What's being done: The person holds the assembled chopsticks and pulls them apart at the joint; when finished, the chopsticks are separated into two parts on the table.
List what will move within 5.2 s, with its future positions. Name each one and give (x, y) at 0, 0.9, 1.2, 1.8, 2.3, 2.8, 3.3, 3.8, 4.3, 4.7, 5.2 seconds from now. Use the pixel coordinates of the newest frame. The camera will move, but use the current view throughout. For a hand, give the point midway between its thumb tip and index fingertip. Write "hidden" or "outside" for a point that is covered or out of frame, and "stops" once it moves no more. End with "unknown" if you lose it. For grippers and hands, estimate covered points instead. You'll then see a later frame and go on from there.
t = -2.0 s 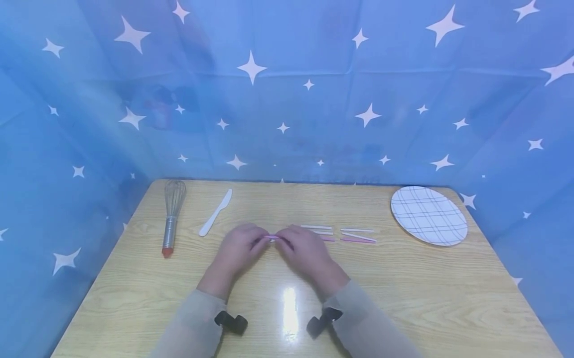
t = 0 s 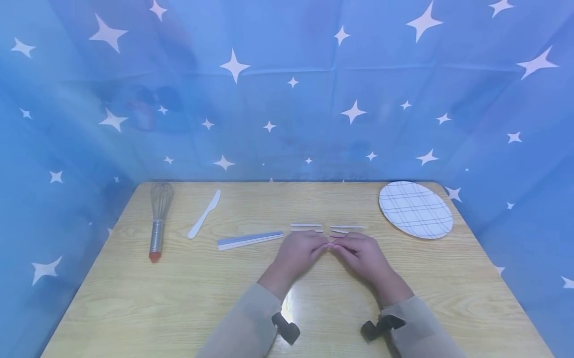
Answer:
pink paper strip: (329, 245) (327, 247) (327, 246) (327, 247) (329, 248) (282, 231) (305, 236) (317, 240) stops
left hand: (338, 245) (336, 246) (335, 247) (336, 247) (338, 248) (296, 229) (313, 238) (327, 242) (329, 236) (327, 236) (321, 235)
right hand: (339, 247) (338, 249) (338, 249) (337, 250) (334, 251) (370, 245) (352, 245) (344, 244) (344, 239) stops

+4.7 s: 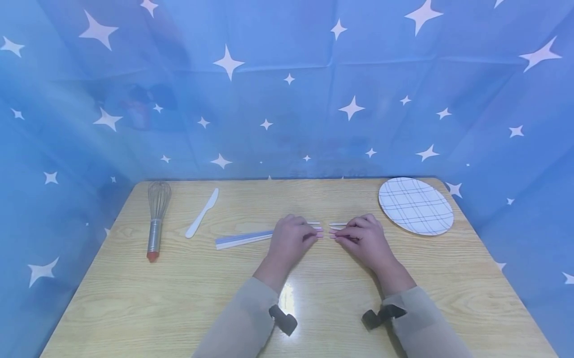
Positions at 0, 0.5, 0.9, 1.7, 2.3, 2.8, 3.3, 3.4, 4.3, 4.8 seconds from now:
blue paper strip: (248, 235) (248, 235) (248, 235) (248, 235) (232, 235) (229, 237) (228, 237) (228, 238) (225, 239) (238, 240)
left hand: (326, 235) (319, 234) (298, 234) (248, 233) (249, 239) (249, 240) (249, 239) (249, 238) (259, 238) (272, 238)
right hand: (344, 237) (342, 237) (327, 237) (295, 232) (269, 234) (264, 236) (265, 238) (265, 237) (265, 238) (276, 238)

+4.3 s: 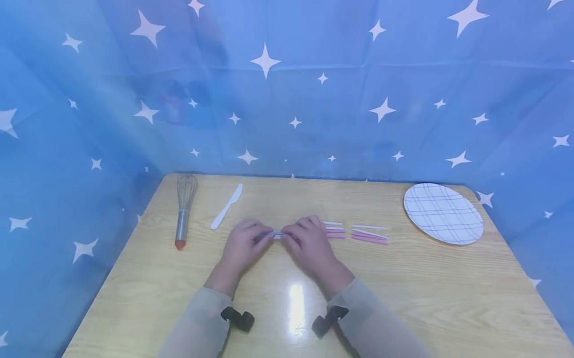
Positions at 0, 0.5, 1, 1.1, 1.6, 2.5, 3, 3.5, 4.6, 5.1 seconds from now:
blue paper strip: (277, 233) (290, 235) (315, 240) (321, 241) (344, 242) (359, 243) (357, 244) (354, 247) (341, 242) (335, 240)
left hand: (282, 234) (295, 236) (320, 239) (326, 240) (349, 241) (362, 243) (360, 245) (357, 245) unknown
right hand: (288, 236) (300, 235) (324, 239) (330, 241) (352, 245) (366, 245) (366, 247) (362, 247) unknown

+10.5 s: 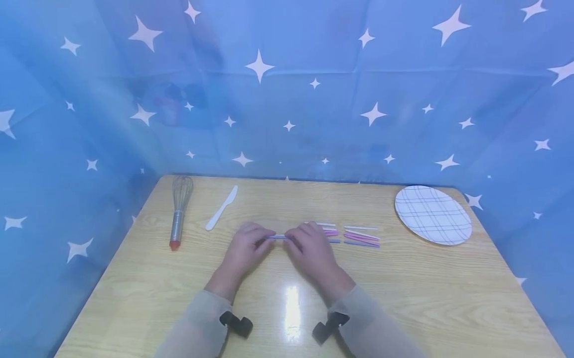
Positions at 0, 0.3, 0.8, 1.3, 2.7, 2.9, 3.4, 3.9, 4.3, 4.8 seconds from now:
blue paper strip: (279, 237) (292, 239) (326, 246) (349, 247) (357, 247) (354, 247) (356, 247) (354, 247) stops
left hand: (282, 238) (297, 242) (324, 245) (344, 243) (350, 248) stops
right hand: (291, 239) (305, 242) (333, 246) (352, 248) (357, 251) (357, 251) (359, 251) (350, 251) stops

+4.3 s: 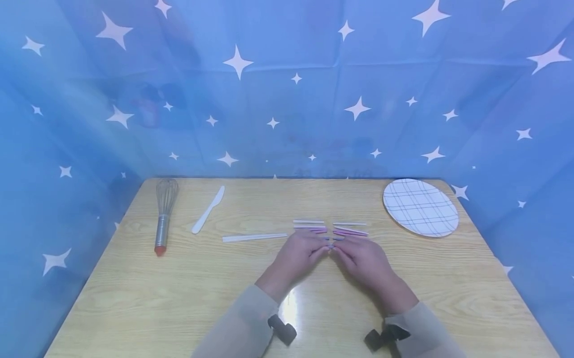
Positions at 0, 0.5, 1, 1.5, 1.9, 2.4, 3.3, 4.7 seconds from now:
blue paper strip: (331, 248) (330, 250) (330, 251) (331, 251) (329, 254) (311, 249) (321, 247) (316, 244)
left hand: (340, 247) (339, 249) (338, 252) (336, 258) (334, 259) (315, 254) (330, 246) (316, 241)

